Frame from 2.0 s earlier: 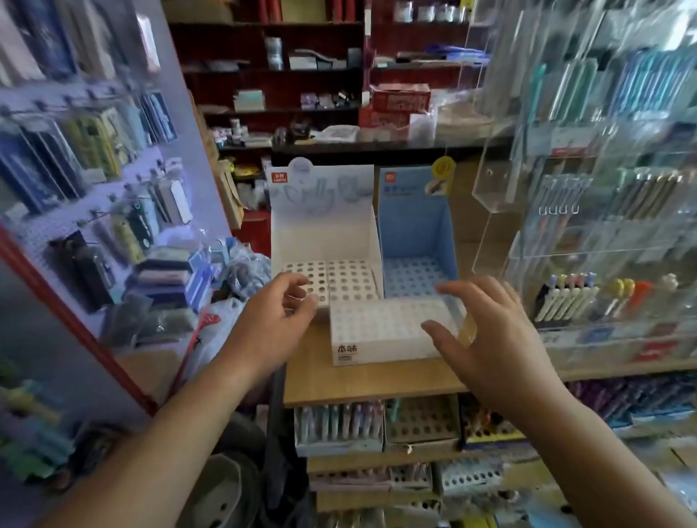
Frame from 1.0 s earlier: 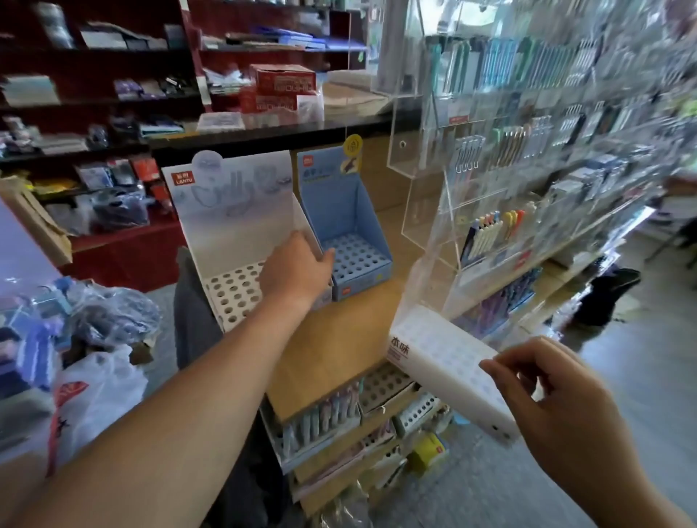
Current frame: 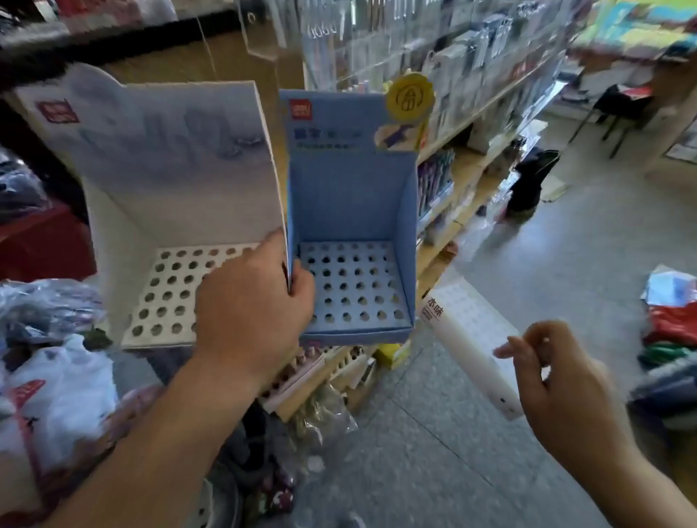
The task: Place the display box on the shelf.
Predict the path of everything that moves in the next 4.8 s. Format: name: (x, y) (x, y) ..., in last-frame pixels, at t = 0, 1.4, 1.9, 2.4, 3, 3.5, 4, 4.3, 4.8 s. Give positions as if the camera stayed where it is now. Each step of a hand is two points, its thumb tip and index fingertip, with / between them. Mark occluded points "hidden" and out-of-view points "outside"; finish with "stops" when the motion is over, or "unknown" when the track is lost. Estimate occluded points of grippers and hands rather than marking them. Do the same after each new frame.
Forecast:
white cardboard pen display box: (174, 218) (531, 217) (604, 167) (613, 119) (636, 79) (631, 53) (618, 38) (603, 29) (558, 15)
blue cardboard pen display box: (353, 223) (592, 254) (655, 199) (655, 140) (670, 95) (660, 63) (642, 45) (624, 34) (576, 19)
translucent white plastic pen holder: (470, 340) (650, 318) outside outside outside (693, 74) (670, 43) (646, 30) (598, 23)
left hand: (296, 262)/(292, 267) (557, 253)/(551, 254) (625, 198)/(619, 200) (631, 142)/(625, 145) (649, 100)/(647, 102) (643, 70)/(642, 70) (629, 51)/(629, 53) (613, 40)/(613, 43) (567, 25)/(567, 27)
right hand: (512, 342)/(527, 351) (677, 324)/(678, 320) outside outside outside outside (675, 46)/(677, 42) (652, 31)/(652, 30) (602, 23)/(602, 22)

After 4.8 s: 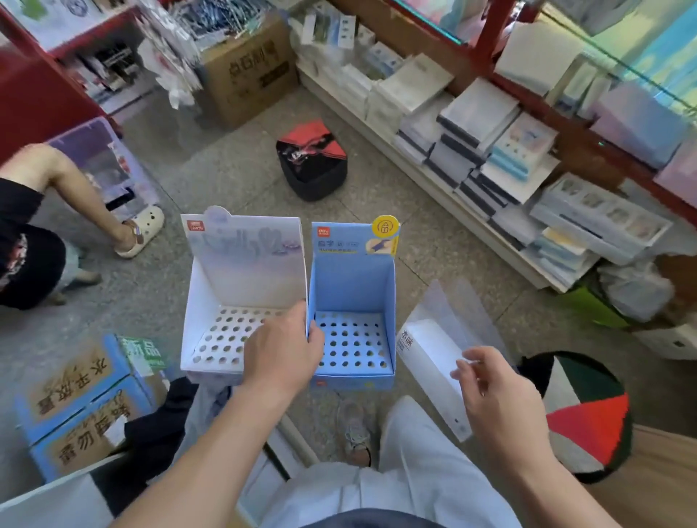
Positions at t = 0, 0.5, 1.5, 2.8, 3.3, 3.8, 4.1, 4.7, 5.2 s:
white cardboard pen display box: (244, 294) (245, 113) outside (321, 4) (325, 8) stops
blue cardboard pen display box: (353, 305) (330, 109) outside (339, 5) (344, 12) (349, 17) (350, 19) (354, 20) (355, 22)
translucent white plastic pen holder: (441, 359) (391, 119) outside (352, 40) (355, 40) (376, 47) (372, 34) (378, 49) (378, 49)
left hand: (309, 321)/(305, 332) (299, 129)/(298, 132) outside (328, 8)/(331, 4) (333, 15)/(334, 13) (338, 19)/(338, 15) (337, 21)/(337, 18) (339, 17)/(337, 14) (334, 15)/(333, 12)
right hand: (459, 368)/(461, 363) (403, 99)/(404, 98) outside (345, 19)/(345, 19) (349, 25)/(347, 26) (366, 42)/(364, 40) (358, 24)/(360, 25) (359, 33)/(363, 32) (356, 30)/(368, 24)

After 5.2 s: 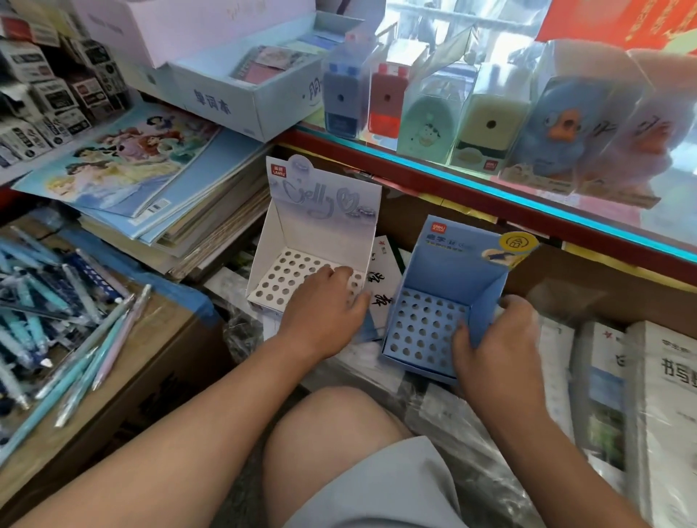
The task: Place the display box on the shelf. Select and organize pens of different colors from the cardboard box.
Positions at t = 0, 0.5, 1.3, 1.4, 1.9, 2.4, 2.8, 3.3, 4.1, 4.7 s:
white cardboard pen display box: (316, 240) (313, 234) (273, 222) (273, 222) (258, 224) (229, 240) stops
pile of assorted pens: (49, 310) (49, 310) (49, 310) (49, 310) (49, 310) (49, 310) (49, 310) outside outside outside
left hand: (366, 287)/(350, 269) (280, 277)/(261, 255) (261, 282)/(234, 259) (258, 282)/(231, 257) (191, 270)/(182, 262) outside outside outside outside outside
right hand: (459, 325)/(494, 304) (333, 275)/(343, 262) (307, 256)/(317, 226) (307, 259)/(319, 229) (261, 313)/(258, 283) (19, 414)/(16, 365) outside/(4, 329) outside outside outside

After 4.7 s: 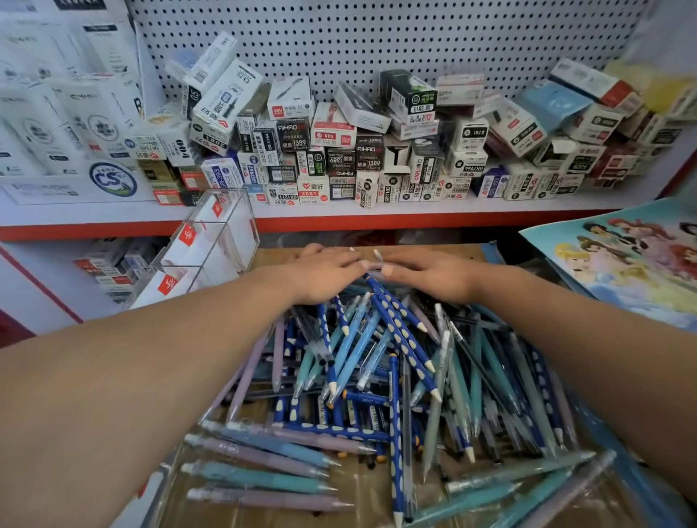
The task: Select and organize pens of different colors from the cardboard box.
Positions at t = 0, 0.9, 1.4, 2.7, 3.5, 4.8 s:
pink pen: (572, 490) hidden hidden (546, 461) (552, 458) (474, 524)
teal pen: (457, 505) (457, 505) outside outside (432, 516) hidden
pink pen: (270, 499) (270, 499) hidden (351, 514) outside outside
left hand: (368, 260)/(362, 250) (362, 352)/(334, 293) outside/(290, 403) outside/(337, 409) outside/(316, 404) outside
right hand: (374, 266)/(374, 253) (491, 419)/(503, 358) (462, 484)/(531, 403) (410, 526)/(466, 418) (440, 522)/(497, 418) (523, 514)/(519, 504)

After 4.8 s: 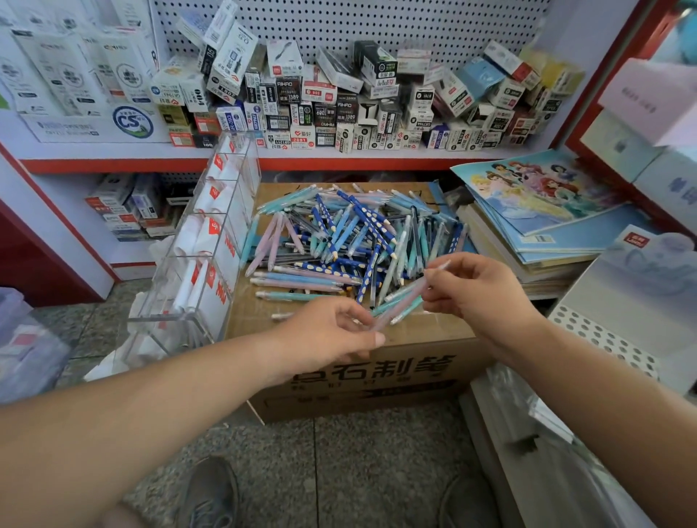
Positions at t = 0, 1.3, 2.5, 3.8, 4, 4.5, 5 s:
pink pen: (408, 296) (355, 308) (359, 309) (332, 306) (330, 306) (323, 302) (324, 323)
teal pen: (408, 309) (409, 312) (367, 301) (340, 298) (338, 298) (330, 295) (331, 314)
pale grey-green pen: hidden hidden (407, 294) (349, 294) (347, 296) (338, 292) (340, 311)
teal pen: hidden (391, 303) (391, 303) (386, 317) (388, 318) (396, 304) (349, 320)
left hand: (382, 339)/(375, 325) (364, 310)/(367, 303) (372, 319)/(375, 312) (355, 321)/(357, 307) (352, 323)/(353, 309) (344, 316)/(346, 303) (346, 337)/(352, 319)
right hand: (428, 273)/(427, 271) (407, 314)/(401, 303) (415, 288)/(406, 278) (407, 312)/(401, 302) (400, 314)/(393, 303) (411, 309)/(408, 307) (345, 325)/(355, 319)

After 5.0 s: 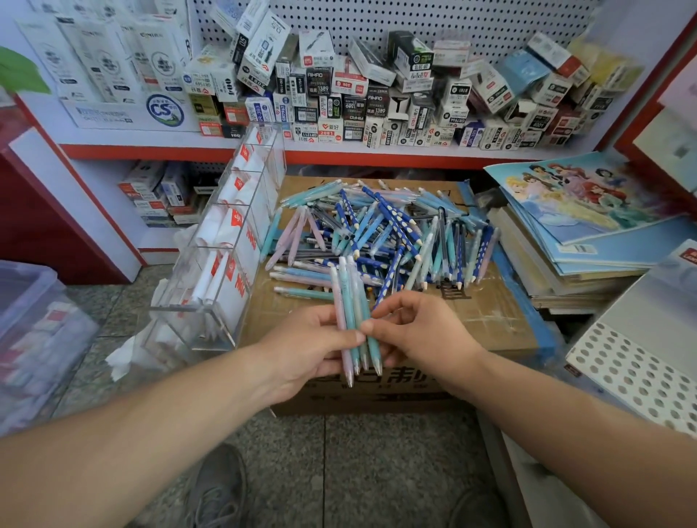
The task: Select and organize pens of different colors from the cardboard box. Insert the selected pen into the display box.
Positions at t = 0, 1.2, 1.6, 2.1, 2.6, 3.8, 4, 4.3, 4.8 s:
pink pen: (341, 324) (286, 337) (326, 312) (530, 304) (544, 311) (574, 328) (564, 326) (567, 329) (567, 332)
teal pen: (350, 316) (295, 327) (334, 304) (544, 297) (556, 307) (587, 324) (577, 323) (580, 325) (581, 329)
pale grey-green pen: (358, 312) (304, 325) (343, 301) (555, 299) (566, 309) (598, 327) (586, 325) (591, 328) (591, 331)
teal pen: (368, 323) (313, 335) (352, 310) (561, 310) (568, 320) (602, 341) (676, 307) (661, 308) (654, 314)
pink pen: hidden (333, 324) (395, 278) (662, 292) (640, 304) stops
left hand: (363, 340)/(371, 322) (314, 350)/(313, 330) (354, 327)/(354, 309) (559, 328)/(556, 314) (567, 334)/(566, 320) (602, 357)/(598, 340) (592, 352)/(587, 335) (596, 354)/(592, 338) (595, 359)/(590, 341)
right hand: (363, 328)/(374, 322) (342, 326)/(337, 317) (401, 298)/(400, 308) (671, 291)/(667, 296) (655, 295)/(642, 301) (621, 309)/(620, 309) outside (672, 293)/(692, 288) (662, 303)/(680, 301)

